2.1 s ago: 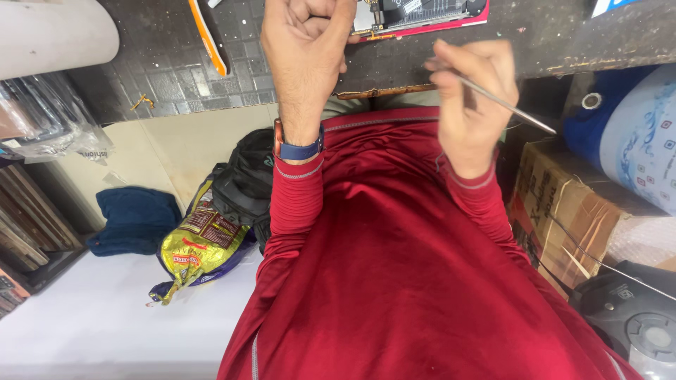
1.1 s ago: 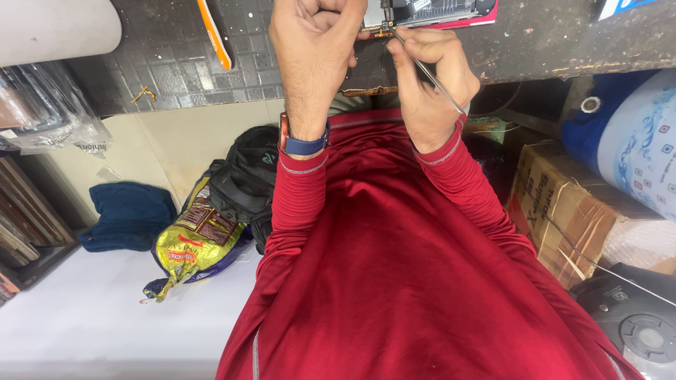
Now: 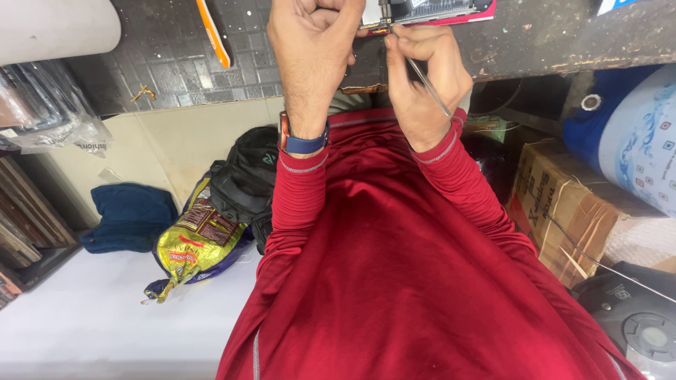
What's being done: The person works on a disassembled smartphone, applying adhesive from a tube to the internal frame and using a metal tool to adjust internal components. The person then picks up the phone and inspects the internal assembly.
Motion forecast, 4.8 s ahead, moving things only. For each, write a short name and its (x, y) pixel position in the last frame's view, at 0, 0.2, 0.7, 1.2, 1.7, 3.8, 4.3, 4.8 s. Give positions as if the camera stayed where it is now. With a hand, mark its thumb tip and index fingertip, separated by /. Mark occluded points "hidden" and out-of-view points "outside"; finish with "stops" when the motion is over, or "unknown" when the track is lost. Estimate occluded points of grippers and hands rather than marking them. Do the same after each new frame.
left hand: outside outside outside outside/(335, 4) outside/(333, 8) (364, 39)/(322, 7) (368, 36)/(325, 4) (366, 39)/outside

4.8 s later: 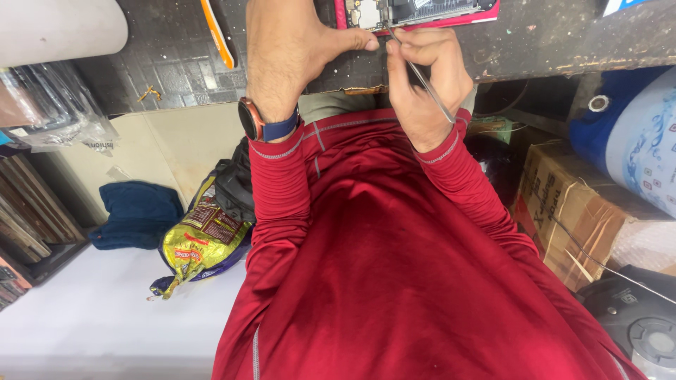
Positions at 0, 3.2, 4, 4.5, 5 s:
disassembled black smartphone: (420, 5) (429, 3) (432, 60) (438, 66) (432, 66)
left hand: (370, 39)/outside outside (406, 70)/(400, 51) (414, 83)/(410, 53) (410, 75)/(403, 53)
right hand: (392, 41)/(410, 51) (446, 59)/outside (471, 40)/(463, 40) (479, 46)/(472, 48) (471, 47)/(465, 54)

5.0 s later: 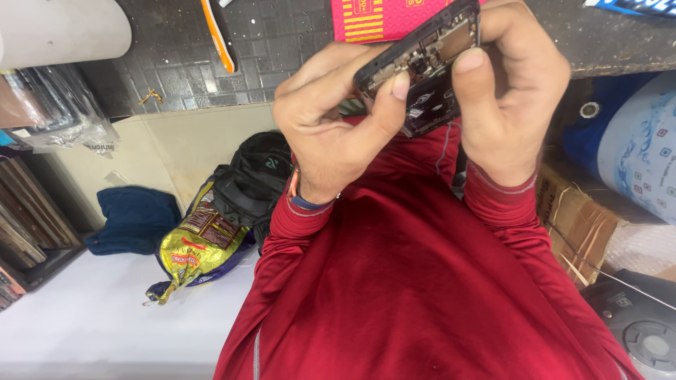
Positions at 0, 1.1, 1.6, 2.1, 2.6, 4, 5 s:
disassembled black smartphone: (425, 70) (452, 14) (444, 8) (432, 11) (434, 16) (442, 46) (453, 41)
left hand: (404, 78)/(397, 58) (448, 46)/outside (420, 20)/outside (403, 6)/outside (410, 6)/outside (411, 47)/(416, 30) (418, 45)/(419, 19)
right hand: (461, 51)/(457, 59) outside outside outside outside (486, 32)/(487, 7) (492, 20)/(491, 9)

